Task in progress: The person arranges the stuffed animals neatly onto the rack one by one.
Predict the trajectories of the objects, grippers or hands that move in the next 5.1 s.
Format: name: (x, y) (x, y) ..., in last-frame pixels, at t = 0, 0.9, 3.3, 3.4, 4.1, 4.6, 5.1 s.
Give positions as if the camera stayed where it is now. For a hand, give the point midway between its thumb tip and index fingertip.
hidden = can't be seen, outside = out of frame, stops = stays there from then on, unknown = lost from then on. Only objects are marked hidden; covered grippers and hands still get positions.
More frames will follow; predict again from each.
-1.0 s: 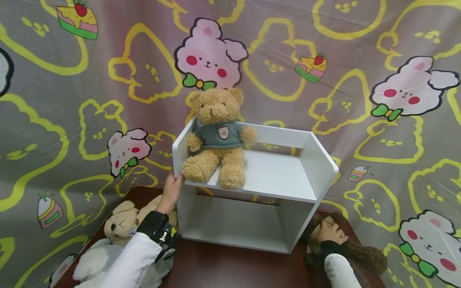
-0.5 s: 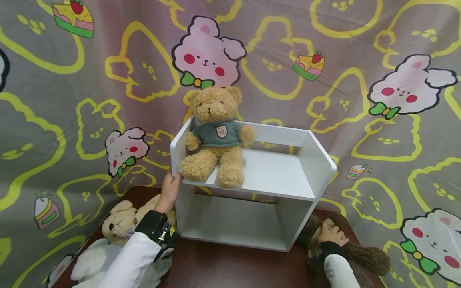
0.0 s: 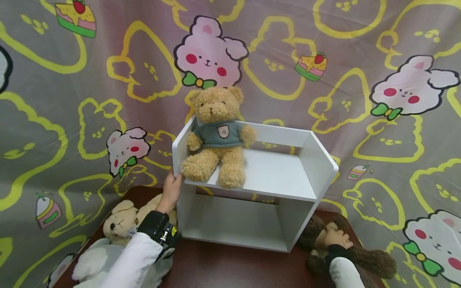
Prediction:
dark brown teddy bear in a beige sweater: (334, 246) (335, 248) hidden (341, 245) (343, 249) stops

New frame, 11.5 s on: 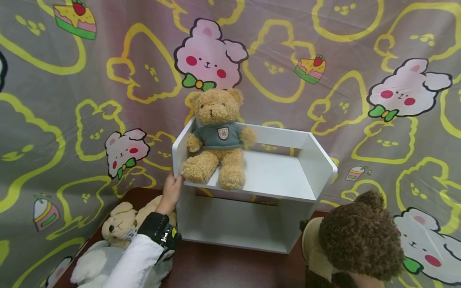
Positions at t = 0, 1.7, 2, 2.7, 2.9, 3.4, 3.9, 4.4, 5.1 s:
dark brown teddy bear in a beige sweater: hidden (341, 227) (337, 217) (330, 197) (327, 190) (321, 172) (315, 159) (306, 146) (295, 149)

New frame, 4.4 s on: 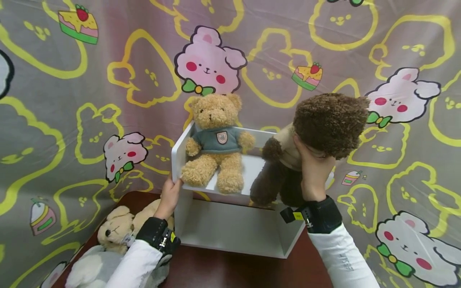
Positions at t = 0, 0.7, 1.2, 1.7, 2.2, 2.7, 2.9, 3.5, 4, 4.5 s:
dark brown teddy bear in a beige sweater: (303, 150) (293, 152) (282, 155) (279, 154) stops
right hand: (312, 133) (296, 136) (287, 143) (283, 147) (282, 148) (278, 144) (272, 151) (264, 174) (265, 197) (266, 214)

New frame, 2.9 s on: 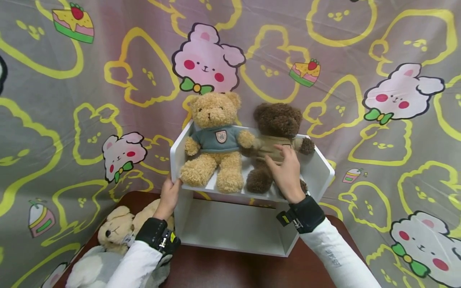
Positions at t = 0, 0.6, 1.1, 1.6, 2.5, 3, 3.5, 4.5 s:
right hand: (271, 150) (264, 174) (265, 196) (266, 214) (269, 221) (280, 214) (295, 209) (319, 207)

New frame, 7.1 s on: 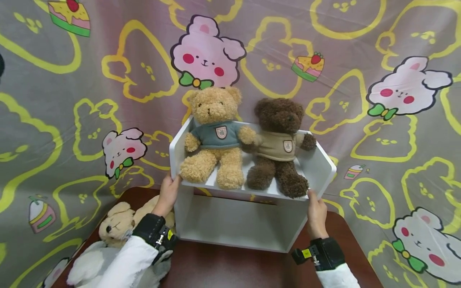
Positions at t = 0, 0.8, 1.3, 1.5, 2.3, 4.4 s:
left hand: (180, 170) (180, 171) (178, 198) (174, 203) (163, 224) unknown

